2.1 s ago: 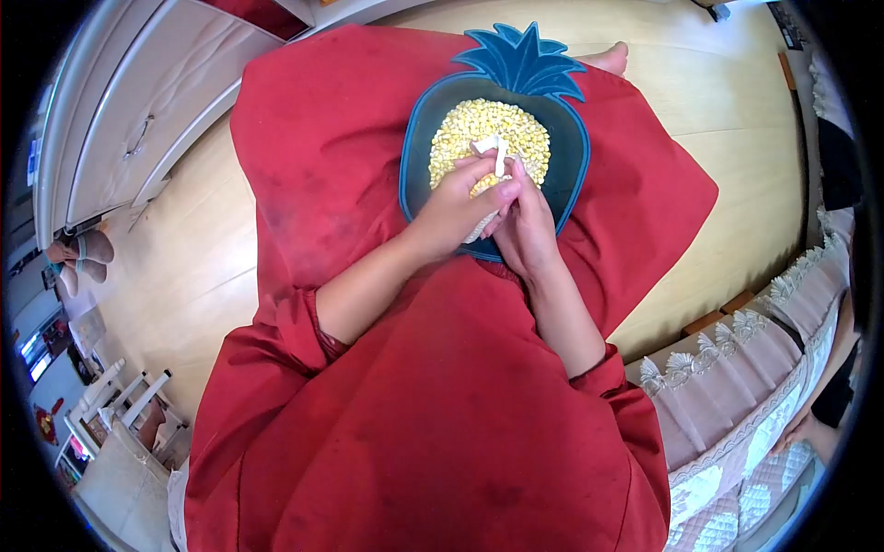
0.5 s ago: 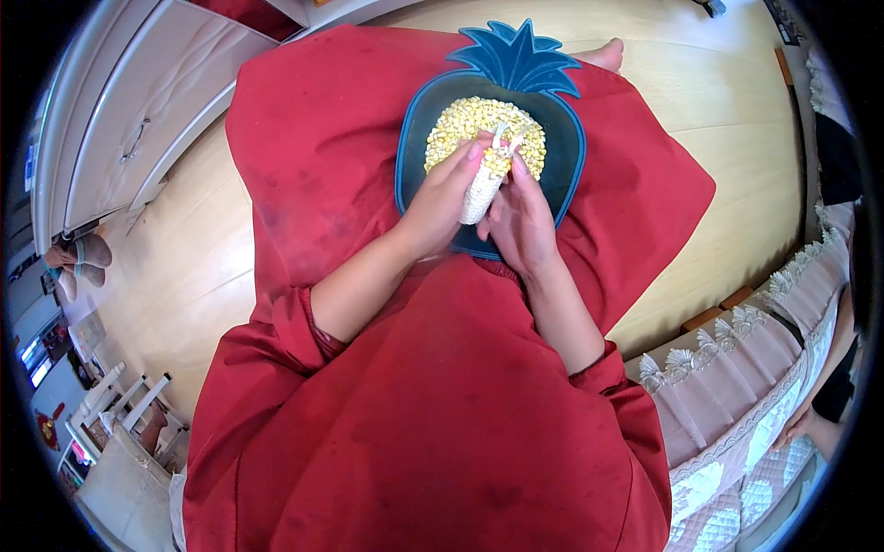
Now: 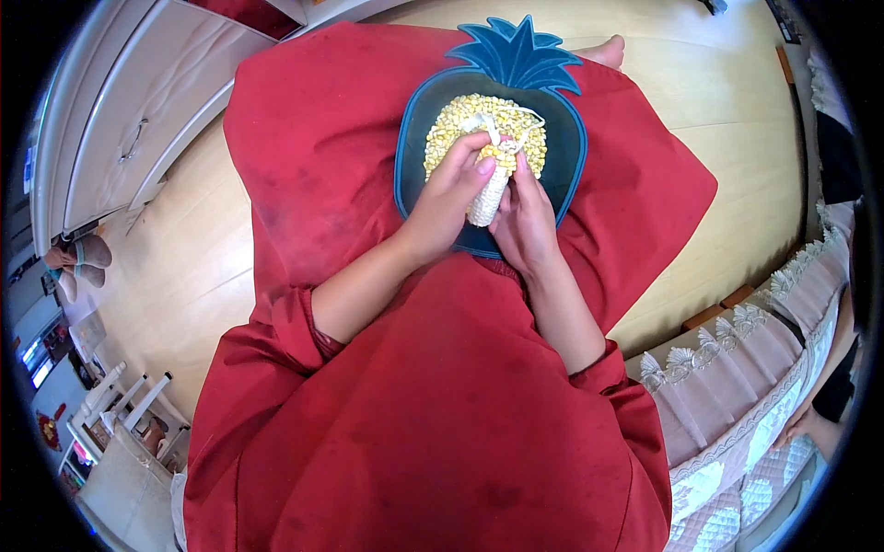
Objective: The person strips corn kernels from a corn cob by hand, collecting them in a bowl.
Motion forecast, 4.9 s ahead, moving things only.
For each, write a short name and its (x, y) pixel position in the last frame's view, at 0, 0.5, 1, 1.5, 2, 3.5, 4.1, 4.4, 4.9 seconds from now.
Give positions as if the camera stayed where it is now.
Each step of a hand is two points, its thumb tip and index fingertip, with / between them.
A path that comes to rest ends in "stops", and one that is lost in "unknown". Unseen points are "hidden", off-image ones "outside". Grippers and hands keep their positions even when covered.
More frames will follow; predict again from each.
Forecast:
partly shelled corn cob: (490, 185) (487, 173) (495, 182) (496, 189) (495, 188) (487, 189) (476, 168) (471, 171) (455, 160)
left hand: (482, 157)/(500, 140) (501, 172)/(502, 149) (527, 209)/(510, 157) (525, 209)/(514, 164) (515, 205)/(509, 168) (514, 206)/(509, 169) (486, 173)/(494, 149) (447, 146)/(465, 124) (407, 130)/(454, 105)
right hand: (523, 157)/(490, 144) (517, 160)/(489, 142) (527, 156)/(481, 136) (532, 153)/(478, 138) (531, 152)/(476, 139) (531, 152)/(478, 139) (540, 155)/(496, 133) (549, 150)/(505, 121) (527, 180)/(520, 115)

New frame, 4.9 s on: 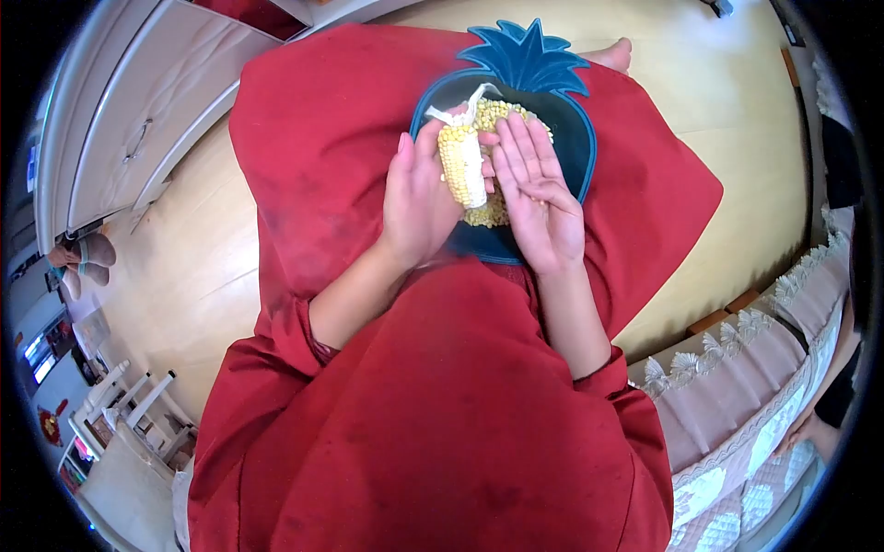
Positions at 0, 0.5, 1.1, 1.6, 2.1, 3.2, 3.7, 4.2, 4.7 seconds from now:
partly shelled corn cob: (461, 164) (478, 157) (491, 123) hidden hidden hidden hidden (459, 155) (487, 184)
left hand: (413, 134)/(461, 108) (484, 183)/(472, 116) (463, 127)/(473, 78) (357, 98)/(360, 68) (366, 102)/(371, 73) (372, 96)/(374, 75) (391, 106)/(388, 85) (477, 156)/(466, 137) (471, 151)/(509, 175)
right hand: (535, 185)/(528, 119) (506, 125)/(505, 188) unknown

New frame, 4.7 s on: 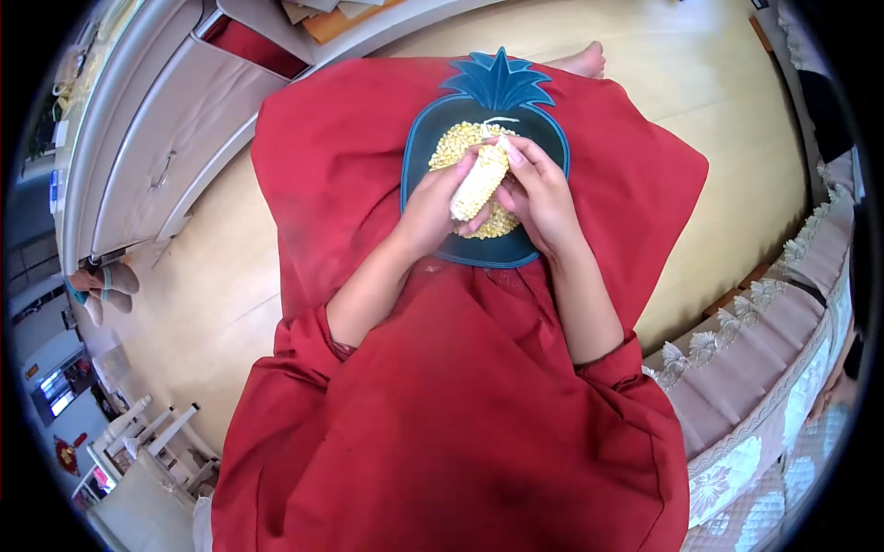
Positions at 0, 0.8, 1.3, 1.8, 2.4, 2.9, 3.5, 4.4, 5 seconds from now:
partly shelled corn cob: (479, 182) (494, 167) stops
left hand: (461, 154)/(498, 173) (488, 166)/(499, 150) (507, 194)/(506, 154) (510, 194)/(500, 153) (514, 209)/(502, 146) (516, 202)/(506, 154) (520, 201)/(504, 152) (521, 210)/(505, 141) (519, 195)/(492, 147)

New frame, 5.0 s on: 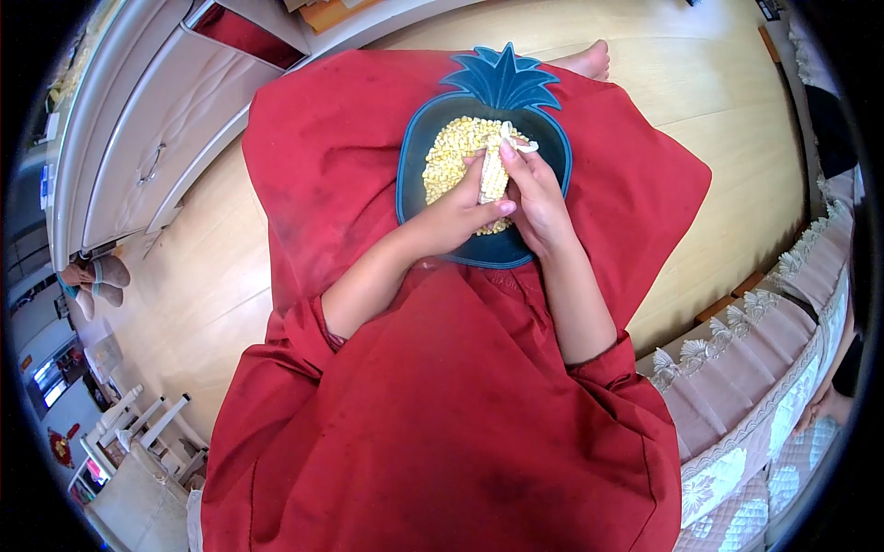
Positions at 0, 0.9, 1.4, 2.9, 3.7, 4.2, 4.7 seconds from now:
left hand: (516, 200)/(490, 147) (513, 202)/(498, 149) (507, 190)/(501, 150) (513, 200)/(502, 149) (515, 199)/(511, 149) (513, 194)/(519, 160) (506, 183)/(514, 161)

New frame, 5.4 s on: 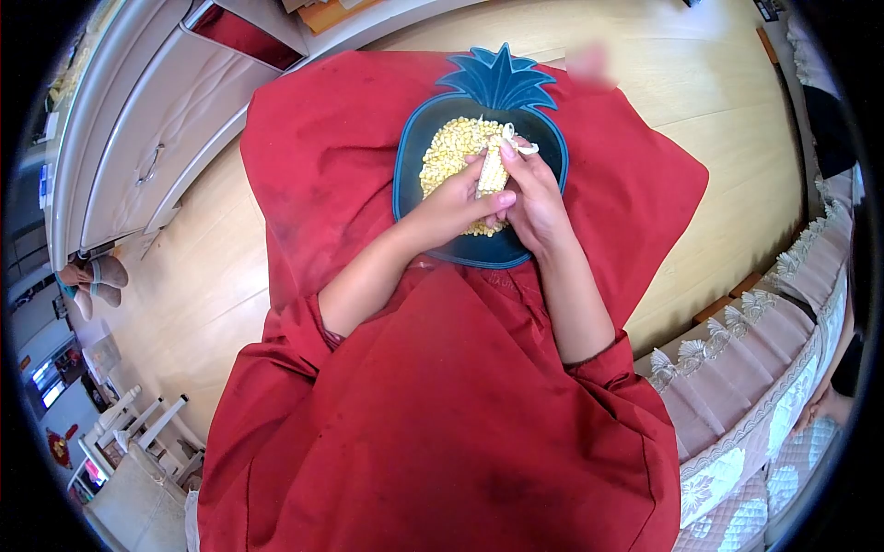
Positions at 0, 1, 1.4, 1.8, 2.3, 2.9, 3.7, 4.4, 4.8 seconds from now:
left hand: (512, 194)/(514, 162) (491, 175)/(508, 161) (491, 179)/(520, 171) (483, 164)/(514, 166) (483, 169)/(504, 168) (482, 164)/(504, 167) (485, 166)/(505, 167) (485, 163)/(506, 172) (480, 159)/(504, 159)
right hand: (512, 144)/(494, 140) (524, 140)/(485, 144) (532, 139)/(488, 139) (526, 140)/(491, 141) (523, 142)/(490, 138) stops

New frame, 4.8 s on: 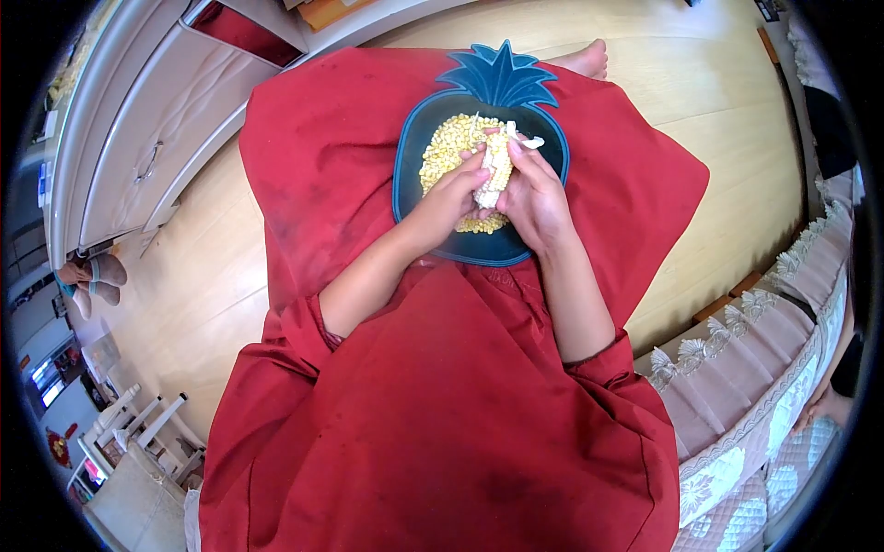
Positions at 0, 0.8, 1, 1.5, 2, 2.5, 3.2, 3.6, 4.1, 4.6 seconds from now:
partly shelled corn cob: (495, 171) (491, 173) (493, 173) (495, 173) (491, 173) (491, 177) (496, 187) (489, 169) (487, 185) (487, 188)
left hand: (481, 157)/(505, 157) (480, 159)/(504, 159) (487, 162)/(506, 165) (488, 165)/(508, 157) (488, 165)/(509, 160) (486, 161)/(507, 156) (495, 169)/(510, 162) (501, 169)/(509, 160) (492, 164)/(506, 155) (493, 172)/(507, 161)
right hand: (520, 142)/(489, 133) (517, 143)/(487, 134) (512, 146)/(485, 134) (511, 143)/(488, 129) (510, 145)/(488, 132) (513, 147)/(487, 134) (512, 145)/(488, 144) (527, 135)/(487, 141) (517, 140)/(484, 146) (509, 146)/(483, 150)

